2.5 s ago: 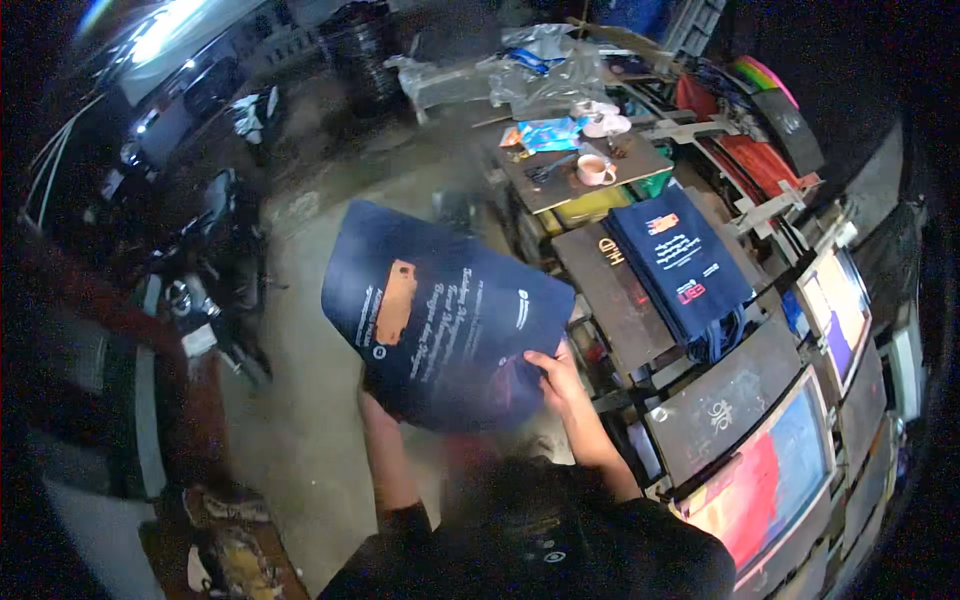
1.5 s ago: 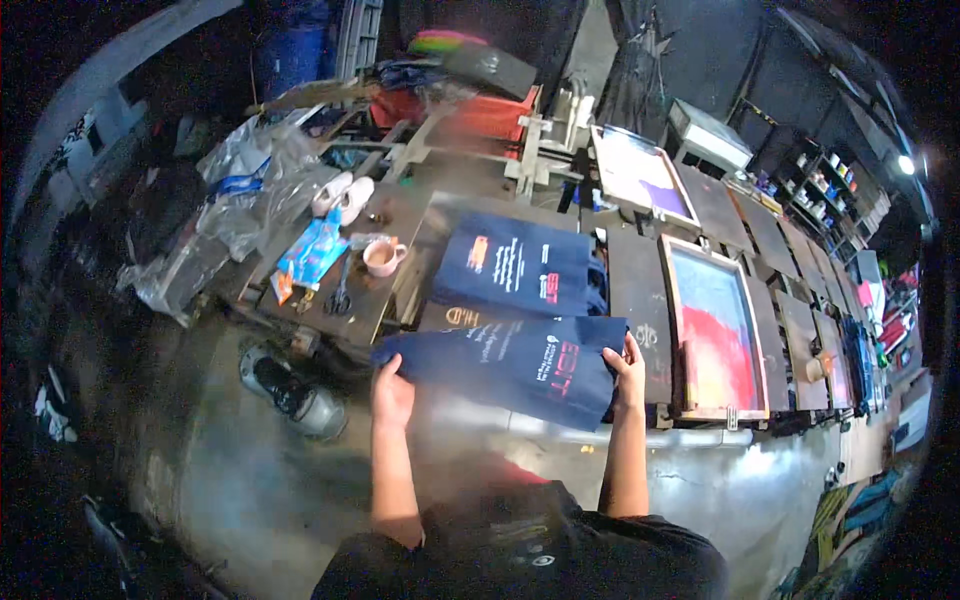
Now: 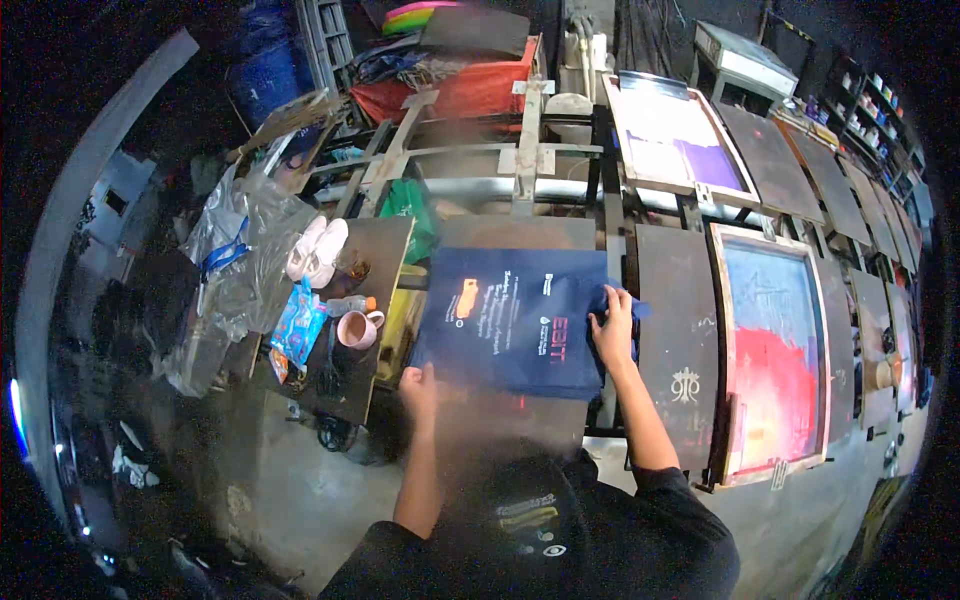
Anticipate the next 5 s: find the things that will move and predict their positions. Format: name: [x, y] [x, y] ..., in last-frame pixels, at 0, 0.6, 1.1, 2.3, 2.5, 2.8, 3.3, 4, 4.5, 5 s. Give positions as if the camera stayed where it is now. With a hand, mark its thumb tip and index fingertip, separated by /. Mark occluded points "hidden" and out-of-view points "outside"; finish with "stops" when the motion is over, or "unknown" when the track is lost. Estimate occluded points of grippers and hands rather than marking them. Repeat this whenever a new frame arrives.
left hand: [426, 365]/[422, 377] [493, 350]/[479, 335] [533, 357]/[515, 334] [534, 365]/[522, 336] [534, 363]/[523, 336] [534, 367]/[521, 339] [513, 379]/[496, 354] [493, 443]/[467, 397] [371, 489]/[400, 472] outside/[565, 597]
right hand: [596, 316]/[608, 287] [583, 324]/[594, 299] [645, 340]/[658, 328] [642, 297]/[644, 290] [570, 295]/[580, 270] [523, 334]/[530, 305] [518, 333]/[527, 300] [522, 388]/[457, 372] [380, 568]/[380, 515] outside/[589, 575]

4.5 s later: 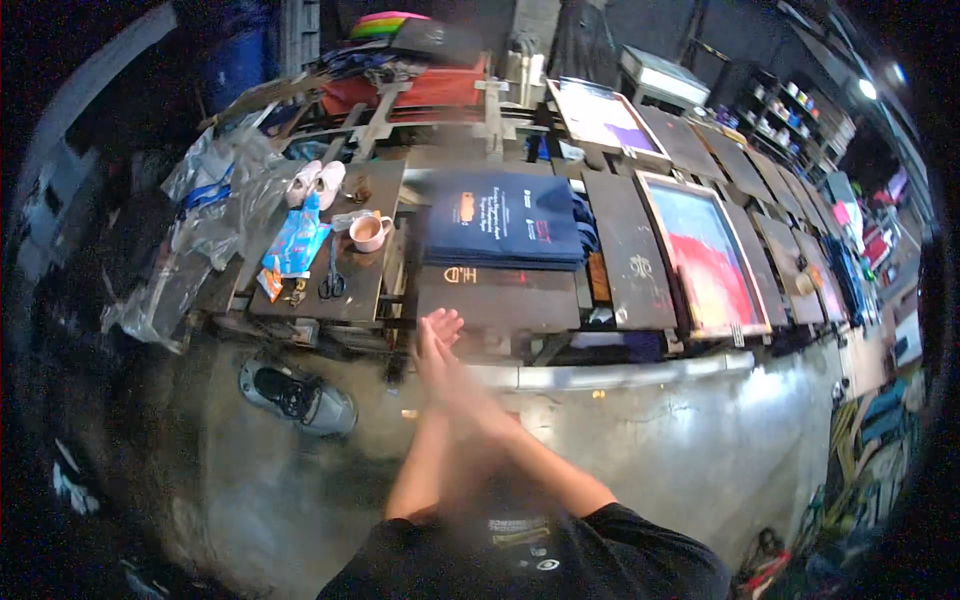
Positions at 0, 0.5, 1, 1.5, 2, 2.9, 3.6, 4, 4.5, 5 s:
left hand: [424, 322]/[445, 311] [608, 443]/[621, 423] [727, 484]/[731, 478] [748, 557]/[735, 561] [796, 523]/[786, 533] [831, 442]/[833, 438] [853, 413]/[850, 407] [862, 383]/[862, 380] [867, 363]/[868, 358] [868, 365]/[867, 362]
right hand: [459, 388]/[440, 343] [625, 422]/[631, 395] [735, 508]/[745, 489] [757, 562]/[756, 558] [795, 529]/[796, 535] [844, 433]/[844, 436] [869, 420]/[861, 402] [874, 401]/[871, 379] [880, 375]/[873, 355] [879, 375]/[870, 360]

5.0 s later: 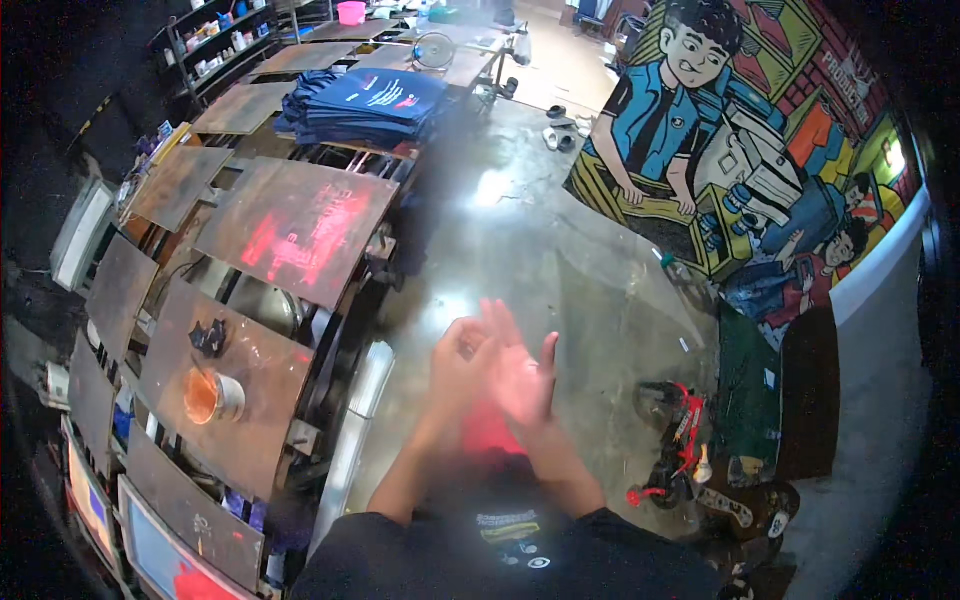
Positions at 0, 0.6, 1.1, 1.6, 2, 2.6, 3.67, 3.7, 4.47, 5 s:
left hand: [496, 337]/[487, 329] [541, 201]/[541, 208] [501, 178]/[503, 186] [467, 105]/[469, 111] [437, 102]/[436, 105] [393, 111]/[382, 107] [391, 123]/[377, 124] [391, 125]/[376, 125] [380, 133]/[371, 135] [378, 112]/[374, 112]
right hand: [562, 332]/[493, 305] [585, 205]/[543, 194] [524, 176]/[509, 168] [476, 103]/[469, 101] [445, 98]/[436, 101] [432, 81]/[430, 79] [427, 99]/[424, 89] [426, 98]/[424, 88] [372, 120]/[373, 117] [378, 113]/[376, 118]

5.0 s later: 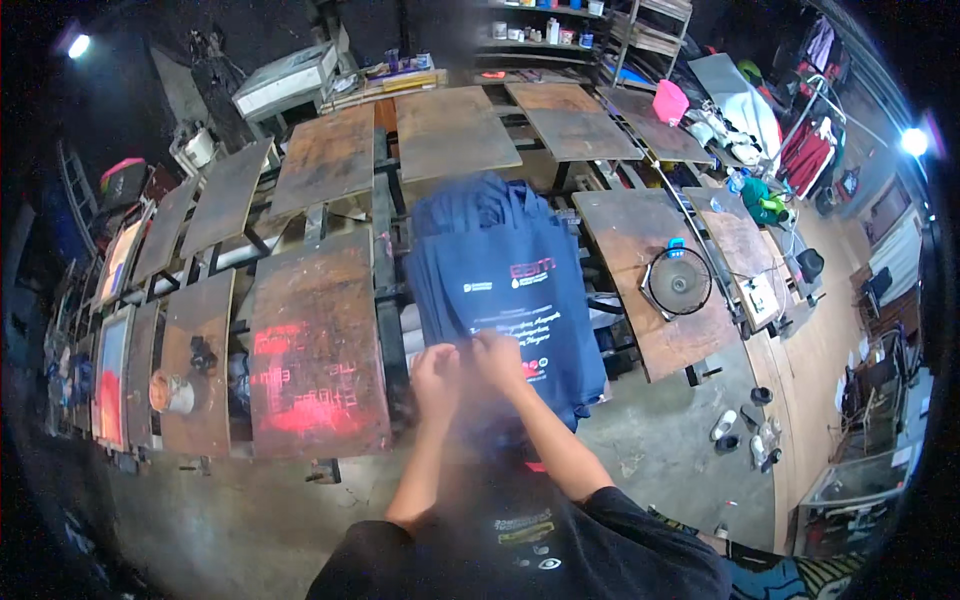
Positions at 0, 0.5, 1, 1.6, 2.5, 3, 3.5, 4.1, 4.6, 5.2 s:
navy tote bag with red and white print: [513, 318] [518, 325] [524, 333] [580, 303] [545, 321] [541, 311] [506, 316] [457, 347] [463, 357] [476, 345]
left hand: [454, 354]/[450, 349] [509, 321]/[504, 331] [538, 330]/[534, 333] [582, 328]/[577, 325] [482, 322]/[453, 313] [522, 334]/[521, 330] [439, 341]/[453, 339] [414, 342]/[426, 341] [440, 372]/[430, 358] [409, 326]/[426, 330]
right hand: [474, 341]/[475, 338] [521, 344]/[523, 340] [560, 342]/[558, 345] [595, 304]/[583, 302] [611, 285]/[599, 281] [538, 328]/[535, 301] [491, 375]/[477, 338] [469, 416]/[460, 403] [457, 342]/[464, 348] [445, 383]/[445, 377]

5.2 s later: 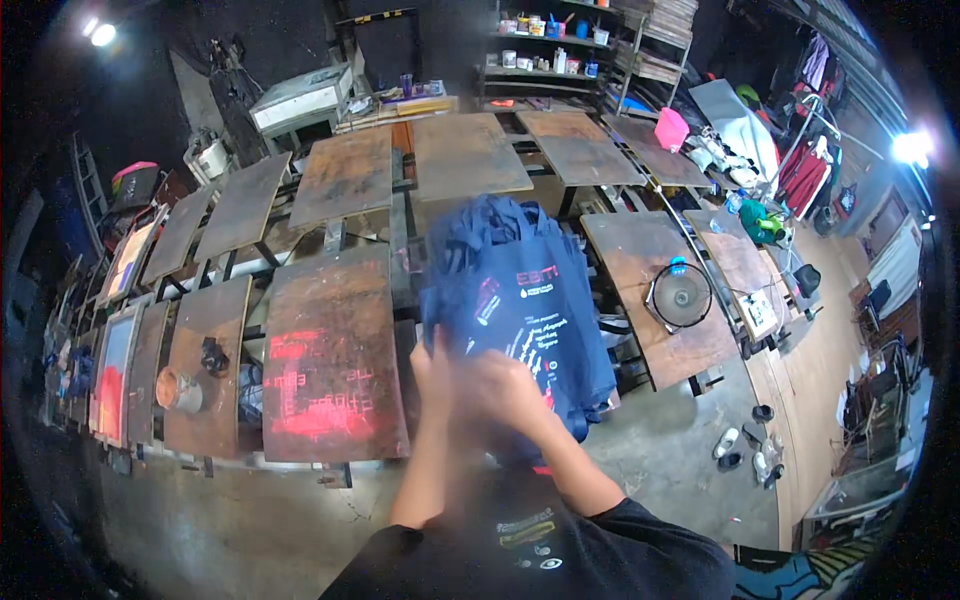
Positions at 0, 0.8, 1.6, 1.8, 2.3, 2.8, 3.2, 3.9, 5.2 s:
navy tote bag with red and white print: [499, 342] [525, 343] [546, 317] [550, 310] [555, 313] [544, 290] [564, 287] [553, 282] [515, 311]
left hand: [437, 323]/[451, 329] [481, 322]/[481, 313] [544, 337]/[538, 339] [541, 312]/[540, 312] [565, 336]/[555, 349] [518, 299]/[512, 316] [555, 337]/[549, 358] [537, 334]/[530, 349] [486, 330]/[479, 318]
right hand: [471, 376]/[471, 371] [546, 339]/[552, 326] [576, 335]/[571, 309] [569, 337]/[567, 309] [576, 306]/[580, 289] [545, 341]/[553, 336] [569, 326]/[576, 339] [547, 332]/[554, 342] [533, 396]/[533, 396]

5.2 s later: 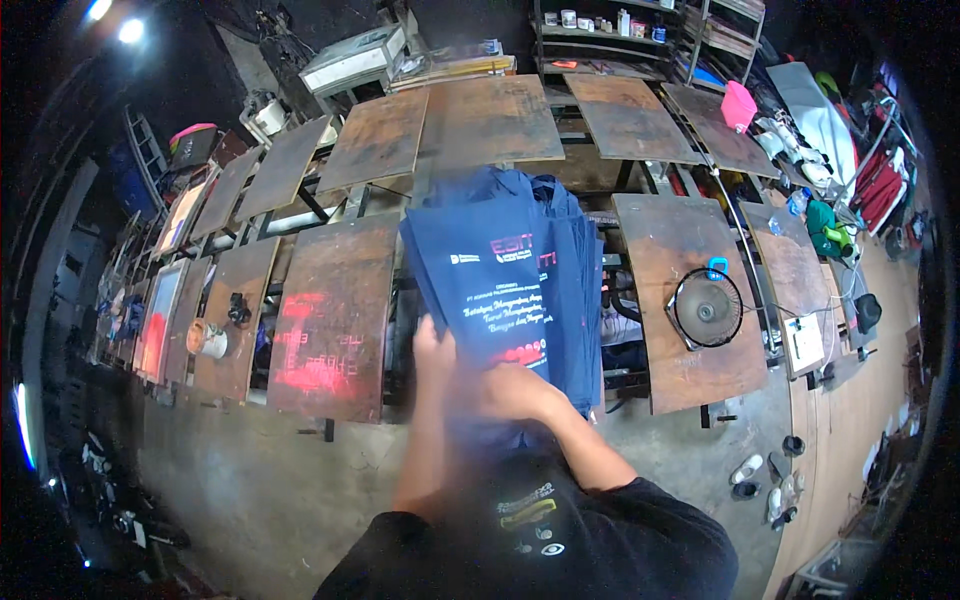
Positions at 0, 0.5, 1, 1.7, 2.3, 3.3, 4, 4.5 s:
navy tote bag with red and white print: [487, 307] [415, 257] [490, 331] [509, 339] [501, 346] [507, 373] [523, 362] [517, 367]
left hand: [454, 323]/[451, 309] [379, 313]/[379, 289] [423, 441]/[427, 443] [475, 287]/[462, 265] [465, 300]/[459, 283] [493, 358]/[496, 344] [504, 336]/[494, 315] [486, 310]/[488, 300]
right hand: [485, 403]/[489, 401] [580, 258]/[585, 256] [611, 307]/[610, 304] [614, 315]/[620, 297] outside [525, 315]/[533, 309] [519, 327]/[521, 336] [504, 334]/[519, 350]

